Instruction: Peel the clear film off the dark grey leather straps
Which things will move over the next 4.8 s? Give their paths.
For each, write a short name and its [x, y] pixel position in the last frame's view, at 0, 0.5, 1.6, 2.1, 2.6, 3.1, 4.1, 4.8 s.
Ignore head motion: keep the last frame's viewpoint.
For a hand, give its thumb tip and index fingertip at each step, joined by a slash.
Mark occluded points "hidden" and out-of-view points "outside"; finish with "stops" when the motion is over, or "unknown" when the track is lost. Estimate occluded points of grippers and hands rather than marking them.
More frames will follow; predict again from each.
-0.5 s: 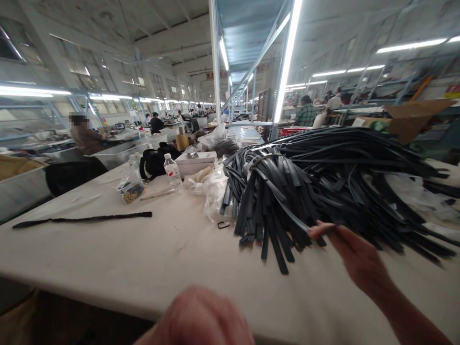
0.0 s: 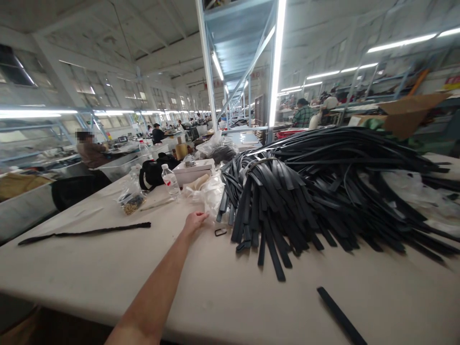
dark grey leather strap: [298, 264] [327, 344] [249, 299] [252, 331] [253, 326] [247, 325] [229, 322] outside
clear plastic film sleeve: [209, 211] [206, 247] [211, 284] [200, 266] [201, 268] [208, 272] [188, 259] outside
left hand: [207, 211]/[206, 212] [207, 252]/[204, 255] [222, 289]/[223, 308] [218, 279]/[219, 285] [219, 282]/[220, 284] [219, 285]/[221, 287] [212, 289]/[217, 289] outside

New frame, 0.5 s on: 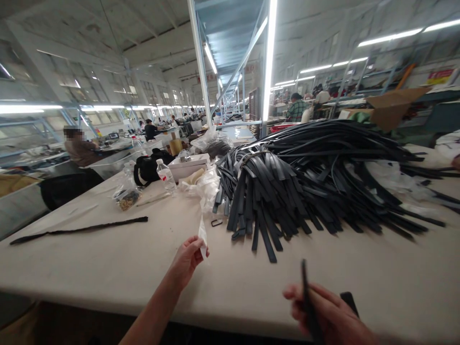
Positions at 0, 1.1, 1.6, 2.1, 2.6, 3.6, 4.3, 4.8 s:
dark grey leather strap: [310, 309] [243, 276] [246, 303] [247, 299] [242, 299] [225, 298] outside outside
clear plastic film sleeve: [203, 235] [208, 267] [197, 251] [199, 253] [206, 256] [186, 245] outside outside
left hand: [204, 239]/[202, 242] [219, 270]/[220, 287] [215, 261]/[216, 267] [216, 264]/[217, 266] [216, 266]/[218, 269] [210, 270]/[214, 271] outside outside
right hand: [289, 285]/[275, 287] [226, 252]/[221, 257] [248, 305]/[241, 276] [247, 297]/[240, 271] [245, 299]/[235, 273] [238, 306]/[229, 273] outside outside/[160, 343]

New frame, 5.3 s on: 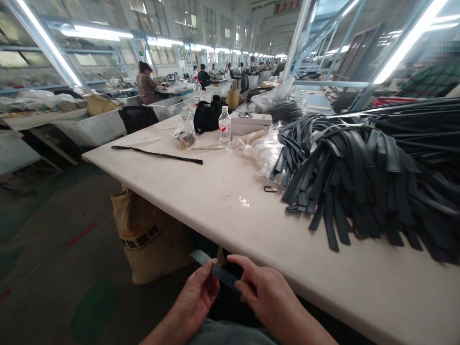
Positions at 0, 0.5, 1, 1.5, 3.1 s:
dark grey leather strap: [226, 278] [228, 289] [218, 294] [207, 284] [382, 297]
clear plastic film sleeve: [203, 259] [210, 264] [211, 265] [200, 275] outside
left hand: [212, 266]/[213, 263] [205, 256]/[207, 255] [214, 268]/[218, 267] [184, 257]/[195, 253] [347, 326]/[336, 314]
right hand: [237, 281]/[224, 259] outside/[233, 313] [217, 291]/[213, 291] [216, 294]/[218, 308] [459, 279]/[414, 263]

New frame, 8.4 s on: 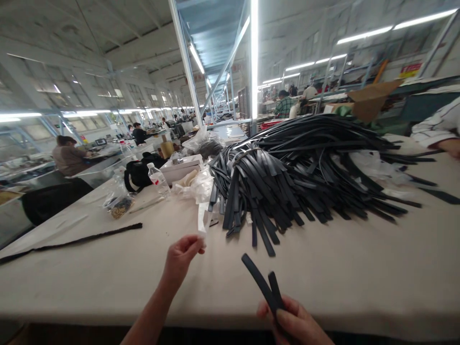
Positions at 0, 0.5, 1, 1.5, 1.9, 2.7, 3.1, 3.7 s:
dark grey leather strap: [271, 297] [193, 336] [199, 324] [229, 267] [218, 278] [227, 274] [233, 271] [246, 300]
clear plastic film sleeve: [202, 220] [201, 270] [186, 246] [197, 206] [186, 209] [193, 252] [193, 246] [194, 241]
left hand: [202, 240]/[203, 241] [181, 288]/[182, 290] [167, 200]/[167, 197] [185, 201]/[186, 198] [168, 185]/[170, 183] [206, 268]/[210, 267] [201, 260]/[201, 265] [207, 254]/[208, 256]
right hand: [273, 302]/[254, 304] outside [201, 338]/[198, 337] [199, 251]/[198, 248] [189, 262]/[184, 267] [195, 242]/[194, 247] [210, 240]/[208, 242] [247, 305]/[255, 326]

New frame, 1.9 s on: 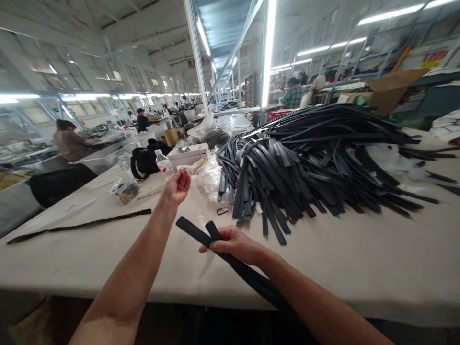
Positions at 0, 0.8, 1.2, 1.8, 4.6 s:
dark grey leather strap: [237, 264] [244, 260] [252, 257] [263, 284] [252, 298]
clear plastic film sleeve: [198, 196] [208, 238] [209, 232] [209, 227] [220, 242]
left hand: [180, 172]/[182, 169] [221, 253]/[224, 253] [218, 246]/[217, 251] [221, 240]/[223, 242] [265, 307]/[272, 310]
right hand: [208, 247]/[201, 251] [212, 229]/[209, 233] [229, 227]/[224, 229] [264, 289]/[272, 307] [303, 305]/[299, 316]

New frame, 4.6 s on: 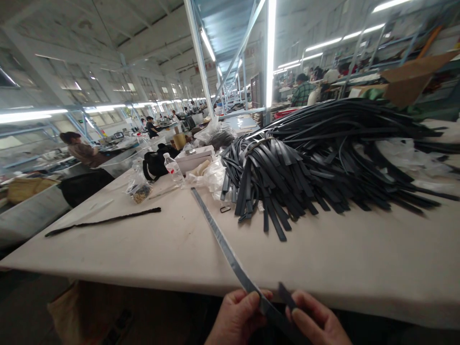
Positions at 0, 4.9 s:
left hand: [258, 292]/[266, 297] [218, 194]/[216, 196]

